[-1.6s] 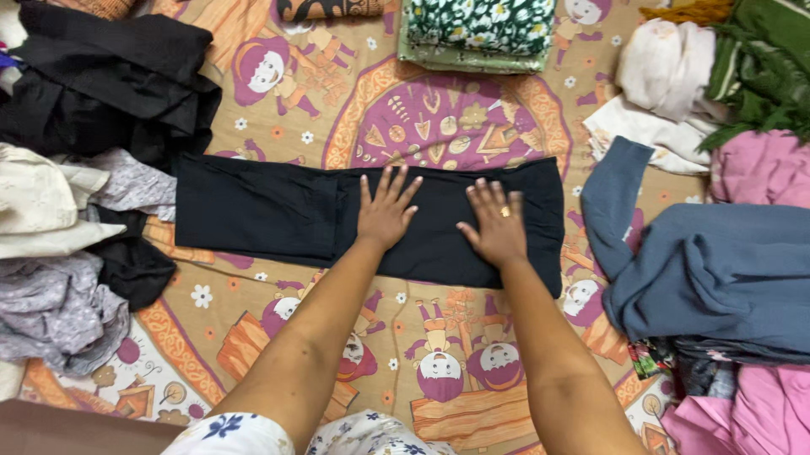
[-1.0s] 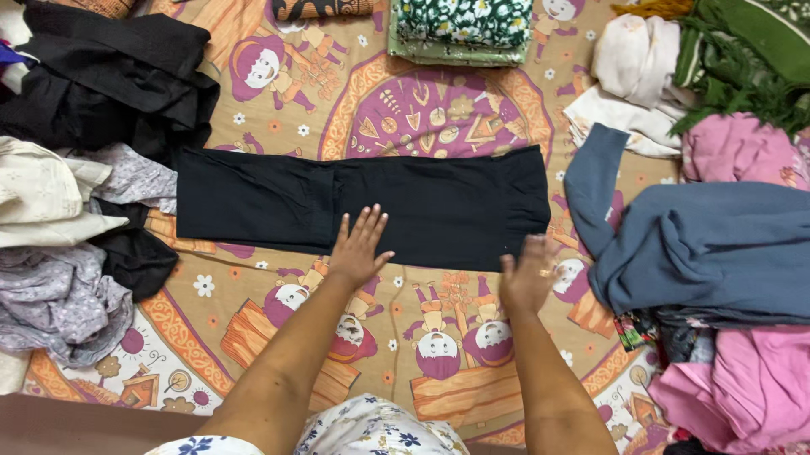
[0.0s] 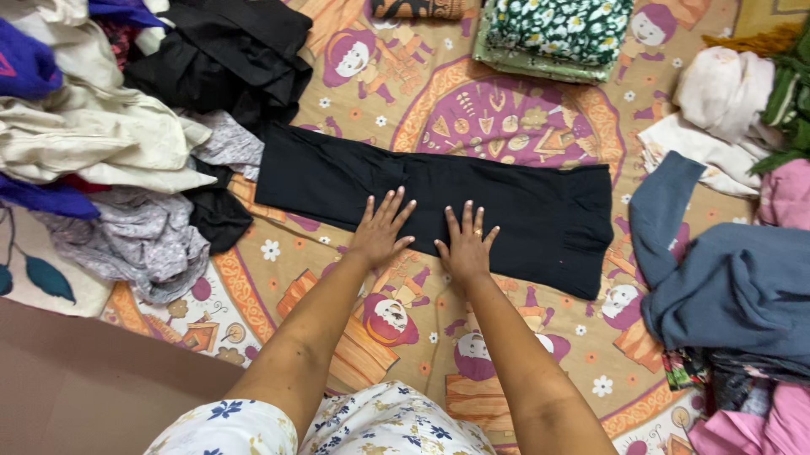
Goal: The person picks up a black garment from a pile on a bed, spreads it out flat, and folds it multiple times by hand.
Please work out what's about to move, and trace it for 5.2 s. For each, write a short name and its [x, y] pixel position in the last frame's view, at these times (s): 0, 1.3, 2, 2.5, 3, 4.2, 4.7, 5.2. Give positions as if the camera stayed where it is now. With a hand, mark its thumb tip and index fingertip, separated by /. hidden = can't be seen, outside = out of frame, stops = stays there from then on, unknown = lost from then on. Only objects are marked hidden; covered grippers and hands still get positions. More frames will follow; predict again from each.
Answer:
black leggings: [434, 206] [473, 210] [488, 213] [494, 219] [493, 220] [525, 223] stops
left hand: [410, 240]/[409, 202] [384, 170]/[372, 168] [428, 220]/[424, 185] [406, 204]/[368, 169] [402, 200]/[397, 186] [520, 248]/[527, 210] [509, 268]/[517, 218] [506, 271]/[523, 198]
right hand: [433, 243]/[445, 208] [427, 181]/[420, 179] [456, 206]/[474, 179] [452, 205]/[493, 175] [425, 225]/[456, 187] [559, 235]/[571, 211] [542, 215]/[574, 194] [532, 211]/[579, 188]

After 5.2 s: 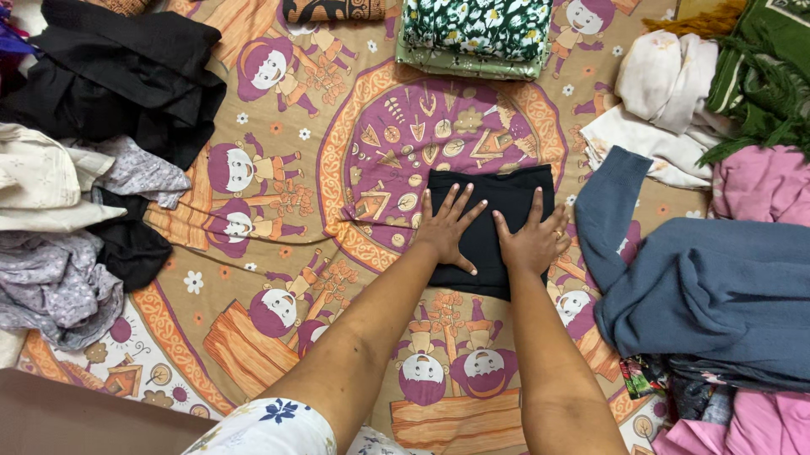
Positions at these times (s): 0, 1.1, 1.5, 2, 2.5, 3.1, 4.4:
black leggings: [490, 227] [475, 232] [412, 190] [407, 185] [391, 157] outside outside
left hand: [471, 276]/[485, 201] [448, 235]/[455, 228] [373, 194]/[373, 182] [375, 201]/[384, 201] [376, 171]/[382, 158] outside [397, 85]/[391, 44]
right hand: [494, 213]/[540, 187] [504, 219]/[525, 204] [451, 181]/[460, 175] [458, 177]/[449, 177] [485, 202]/[454, 213] [481, 201]/[452, 217] [409, 134]/[403, 63]

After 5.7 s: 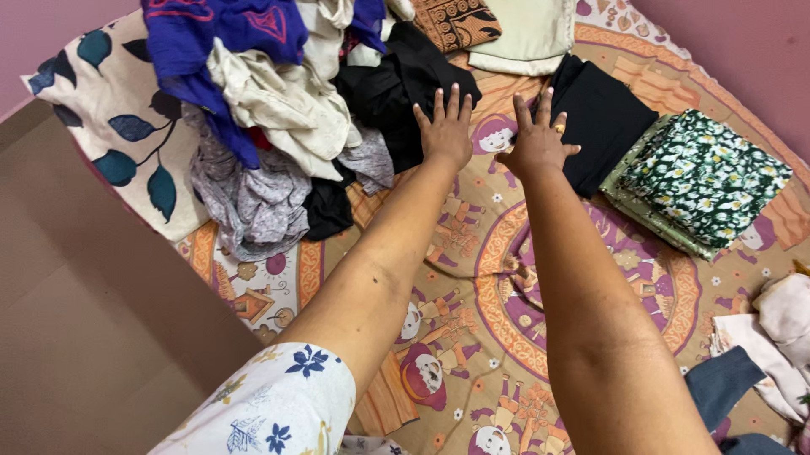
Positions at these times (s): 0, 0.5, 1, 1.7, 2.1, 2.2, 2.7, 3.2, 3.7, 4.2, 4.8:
black ruffled skirt: [402, 88] [402, 88] [421, 88] [418, 96] [423, 113] [419, 127] [428, 152] [493, 194] [493, 226] [493, 245] [487, 255]
left hand: [462, 135]/[467, 94] [442, 127]/[440, 74] [419, 114]/[399, 75] [427, 134]/[422, 115] [429, 173]/[439, 159] [429, 192]/[441, 180] [446, 194]/[448, 165] [454, 187]/[452, 152] [523, 292]/[520, 244] [522, 293]/[522, 287] [517, 351]/[516, 331]
right hand: [495, 162]/[516, 96] [473, 156]/[490, 87] [467, 170]/[475, 101] [482, 182]/[484, 120] [476, 188]/[475, 123] [469, 193]/[460, 125] [470, 183]/[468, 174] [591, 218]/[602, 201] [574, 319]/[575, 294] [524, 320]/[549, 312] [526, 258]/[527, 248]

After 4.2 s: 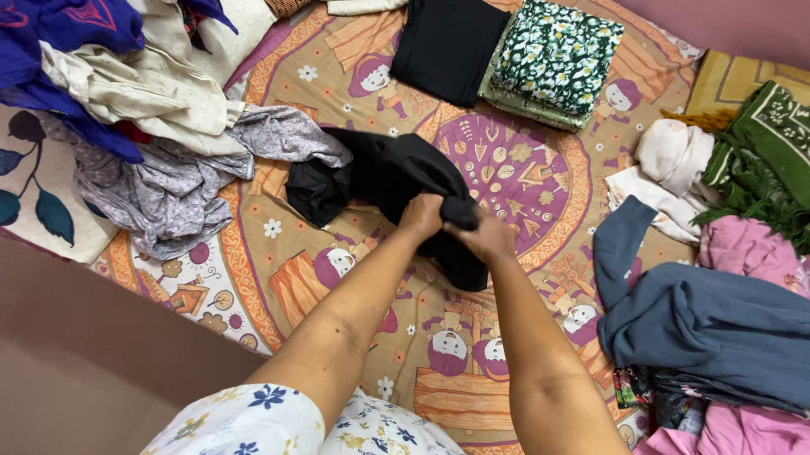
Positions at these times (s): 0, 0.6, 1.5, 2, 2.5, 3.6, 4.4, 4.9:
black ruffled skirt: [399, 177] [391, 184] [500, 181] [486, 185] [495, 175] [581, 151] [528, 185] [534, 172]
left hand: [442, 214]/[441, 209] [449, 266]/[445, 250] [400, 254]/[418, 240] [429, 252]/[409, 212] [464, 257]/[478, 240] [462, 44]/[462, 25] [419, 186]/[420, 170] [446, 24]/outside
right hand: [446, 236]/[469, 223] [425, 175]/[425, 167] [554, 239]/[584, 239] [491, 261]/[490, 243] [472, 191]/[486, 189] unknown

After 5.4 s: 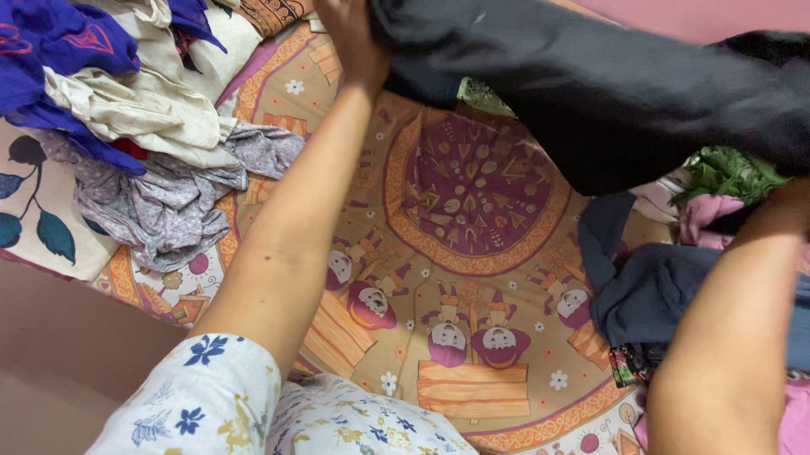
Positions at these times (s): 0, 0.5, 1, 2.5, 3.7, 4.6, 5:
black ruffled skirt: [595, 95] [517, 226] [505, 232] [500, 222] [502, 189] [517, 199] [511, 202]
left hand: [359, 30]/outside [329, 241]/[333, 222] [353, 243]/[339, 231] [382, 126]/[374, 112] [363, 175]/[345, 153] [362, 167]/[332, 150] [345, 182]/[329, 163]
right hand: [751, 178]/[763, 171] [570, 326]/[588, 336] [522, 231]/[532, 239] [520, 176]/[546, 144] [504, 198]/[542, 184] [432, 217]/[457, 185] [431, 272]/[448, 227]

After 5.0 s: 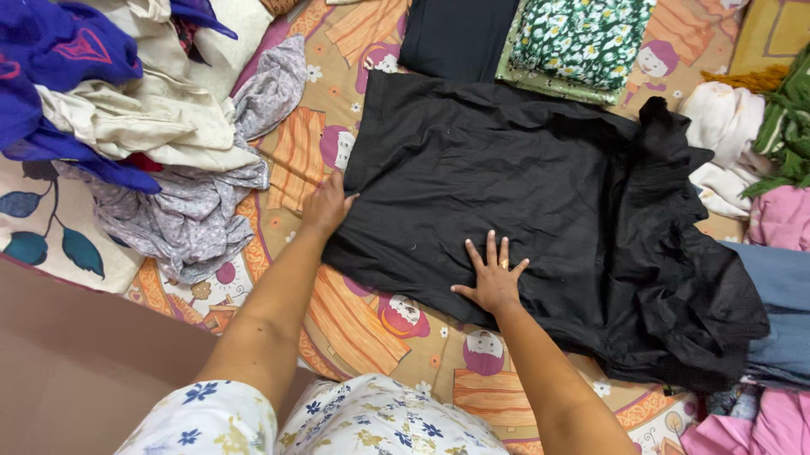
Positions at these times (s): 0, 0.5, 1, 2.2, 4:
black ruffled skirt: [538, 215] [479, 211] [478, 209] [477, 200] [571, 50]
left hand: [354, 195]/[334, 176] [279, 150]/[257, 119] [355, 223]/[346, 204] [395, 271]/[398, 256] [281, 15]/outside
right hand: [450, 291]/[467, 241] [425, 307]/[435, 258] [430, 309]/[440, 261] [443, 330]/[453, 270] outside

